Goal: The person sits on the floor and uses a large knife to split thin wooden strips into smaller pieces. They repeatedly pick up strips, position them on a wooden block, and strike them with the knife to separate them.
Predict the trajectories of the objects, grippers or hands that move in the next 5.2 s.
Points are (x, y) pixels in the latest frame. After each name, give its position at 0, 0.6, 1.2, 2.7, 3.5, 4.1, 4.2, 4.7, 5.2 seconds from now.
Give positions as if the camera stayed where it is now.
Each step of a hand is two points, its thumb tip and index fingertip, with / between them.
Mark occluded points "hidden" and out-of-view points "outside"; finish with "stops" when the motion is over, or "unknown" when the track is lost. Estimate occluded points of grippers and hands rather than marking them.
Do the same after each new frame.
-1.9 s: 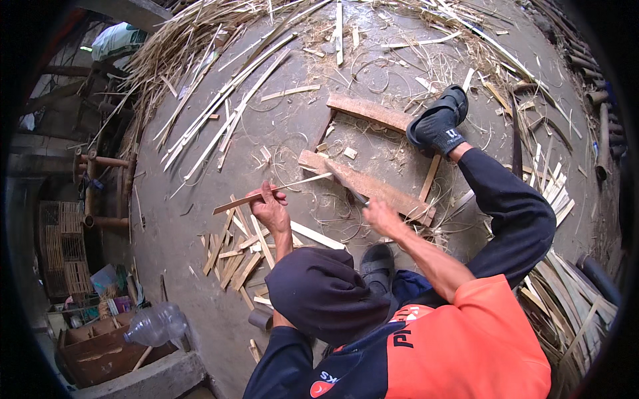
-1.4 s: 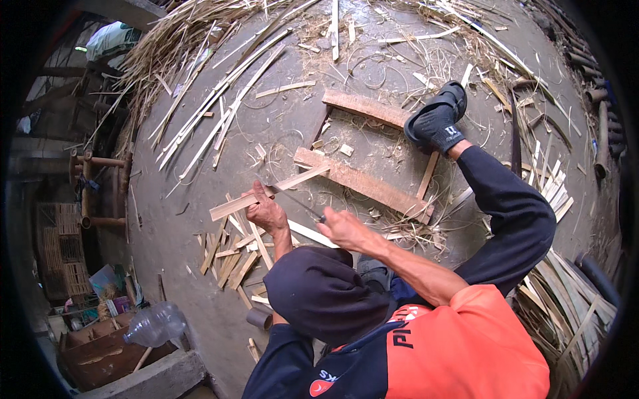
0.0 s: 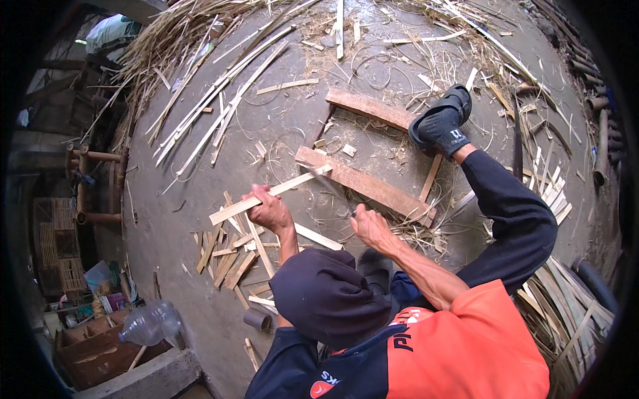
large knife with wooden handle: (341, 201) (366, 197) (322, 174) (369, 201) (384, 200) (387, 204) (378, 214) (399, 205) (406, 205)
pale shaved bamboo strip: (271, 193) (270, 186) (292, 181) (324, 222) (323, 233) (324, 230) (322, 230) (316, 233) (338, 217)
left hand: (253, 184)/(264, 188) (296, 167)/(297, 167) (298, 195)/(307, 200) (319, 242)/(322, 249) (312, 246)/(318, 250) (312, 246)/(319, 249) (311, 247)/(318, 250) (307, 244)/(314, 246) (331, 223)/(329, 222)
right hand: (353, 221)/(362, 214) (374, 216)/(382, 214) (346, 170)/(352, 164) (391, 207)/(395, 204) (399, 214)/(405, 206) (402, 217)/(406, 214) (398, 222)/(403, 216) (395, 223)/(400, 226) (404, 236)/(411, 226)

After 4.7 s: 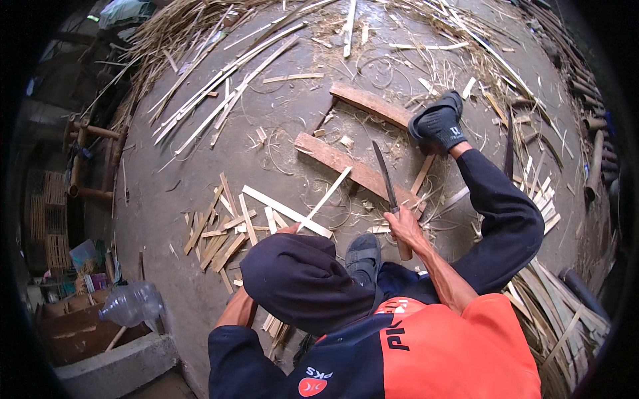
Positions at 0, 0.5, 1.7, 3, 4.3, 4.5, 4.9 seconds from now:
large knife with wooden handle: (391, 198) (398, 198) (404, 170) (401, 173) (400, 168) (406, 164) (401, 162)
pale shaved bamboo strip: (310, 215) (331, 205) (339, 183) (340, 177) (338, 177) (334, 179) (268, 247)
left hand: (299, 225)/(306, 228) (324, 210)/(322, 209) (341, 183)/(334, 186) (333, 183)/(336, 173) (333, 182)/(334, 175) (330, 183)/(329, 176) (271, 245)/(273, 243)
right hand: (386, 214)/(392, 218) (395, 227)/(402, 219) (403, 196)/(414, 190) (402, 201)/(410, 198) (403, 195)/(411, 192) (402, 190)/(410, 190) (409, 198)/(417, 177)

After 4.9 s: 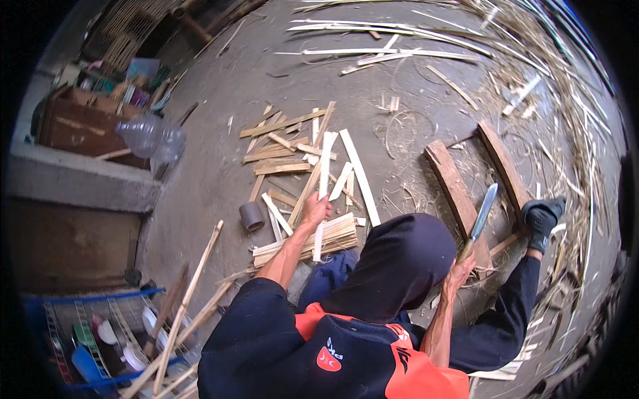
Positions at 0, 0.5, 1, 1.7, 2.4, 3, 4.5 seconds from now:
large knife with wooden handle: (476, 229) hidden hidden hidden hidden hidden (491, 244)
pale shaved bamboo strip: (323, 195) (361, 172) (353, 163) (335, 173) (317, 183) (390, 147) hidden
pale flat bamboo strip: (360, 177) (360, 177) (360, 178) (337, 182) (315, 185) (382, 155) hidden
left hand: (327, 196)/(329, 195) (371, 172)/(361, 171) (367, 187)/(355, 179) (400, 171)/(399, 170) (313, 190)/(312, 186) (436, 177)/(430, 172) (333, 245)/(328, 234)

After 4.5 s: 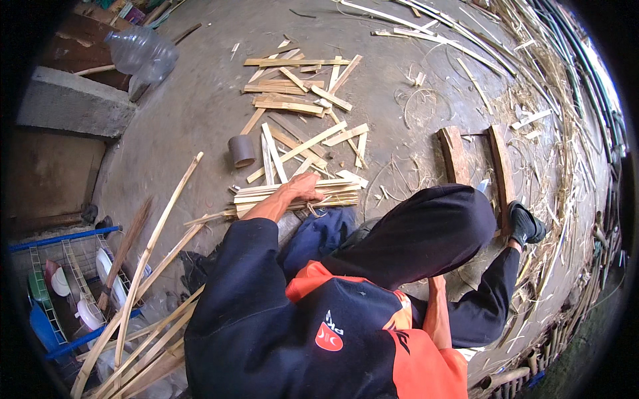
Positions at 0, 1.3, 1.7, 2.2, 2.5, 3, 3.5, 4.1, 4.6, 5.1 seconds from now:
bundle of shaved bamboo strips: (297, 195) (435, 156) (430, 152) (516, 206) (537, 302) (502, 324) (457, 352) hidden hidden hidden
bundle of pale bamboo slats: hidden (458, 349) (458, 349) (458, 349) (458, 349) (458, 349) (458, 349) (579, 146) (287, 186) (309, 190)
left hand: (322, 198)/(316, 186) (444, 178)/(445, 152) (430, 149)/(429, 146) (536, 145)/(531, 147) (586, 228)/(578, 228) (573, 235)/(560, 223) (540, 262)/(539, 246) (601, 168)/(596, 160) (316, 198)/(306, 178) (293, 133)/(273, 136)

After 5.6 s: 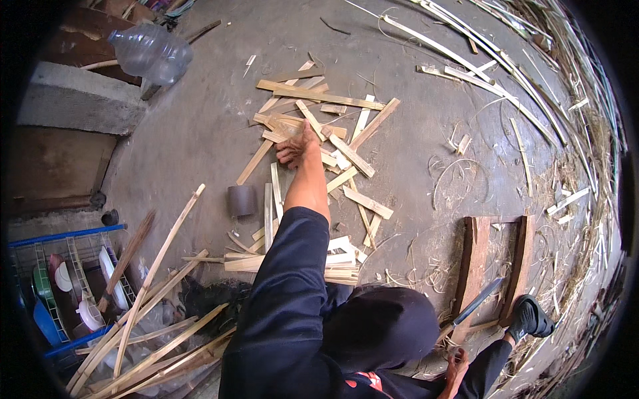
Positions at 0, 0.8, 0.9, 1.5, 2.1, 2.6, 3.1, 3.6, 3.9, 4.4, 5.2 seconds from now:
large knife with wooden handle: (465, 312) (465, 312) (465, 312) (466, 333) (472, 355) (502, 360) (487, 330) (449, 358) (480, 362) (471, 374) (474, 373)
bunch of tan bamboo slats: (298, 138) (296, 141) (296, 142) (402, 204) (405, 215) stops
tan bamboo strip: hidden hidden hidden hidden (438, 256) (462, 326) (443, 301) (422, 233) (451, 268) (444, 284) (446, 291)
left hand: (308, 121)/(286, 148) (296, 124)/(283, 131) (298, 132)/(294, 130) (411, 193)/(413, 163) (461, 208)/(455, 192) (443, 262)/(434, 248) (438, 300)/(445, 295) (424, 235)/(429, 225) (448, 278)/(459, 271) (447, 291)/(459, 285) (443, 297)/(448, 287)
right hand: (450, 358)/(460, 350) (445, 354)/(455, 347) (446, 354)/(455, 347) (439, 328)/(453, 320) (446, 325)/(471, 318) (466, 328)/(498, 323) (451, 302)/(484, 293) (411, 339)/(427, 330) (446, 328)/(455, 323) (443, 338)/(457, 323) (448, 334)/(450, 327)

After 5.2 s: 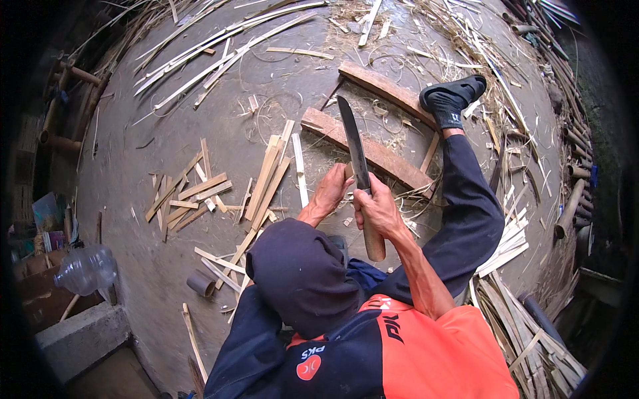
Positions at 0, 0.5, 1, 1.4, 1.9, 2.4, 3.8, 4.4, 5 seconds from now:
large knife with wooden handle: (361, 180) (361, 176) (358, 176) (354, 171) (375, 174) (354, 187) (357, 170) (358, 173) (350, 177)
tan bamboo strip: (348, 176) (350, 171) (347, 168) (345, 167) (325, 163) (340, 178) (347, 166) (347, 171) (341, 172)
left hand: (353, 181)/(347, 172) (354, 180)/(346, 170) (348, 177)/(343, 166) (346, 178)/(340, 169) (333, 176)/(329, 167) (346, 185)/(338, 177) (345, 178)/(338, 167) (347, 180)/(339, 172) (343, 180)/(334, 172)
right hand: (357, 191)/(354, 187) (358, 189)/(354, 179) (356, 193)/(352, 166) (354, 187)/(350, 165) (368, 185)/(372, 172) (354, 193)/(349, 187) (356, 179)/(357, 167) (353, 183)/(352, 173) (352, 189)/(351, 178)

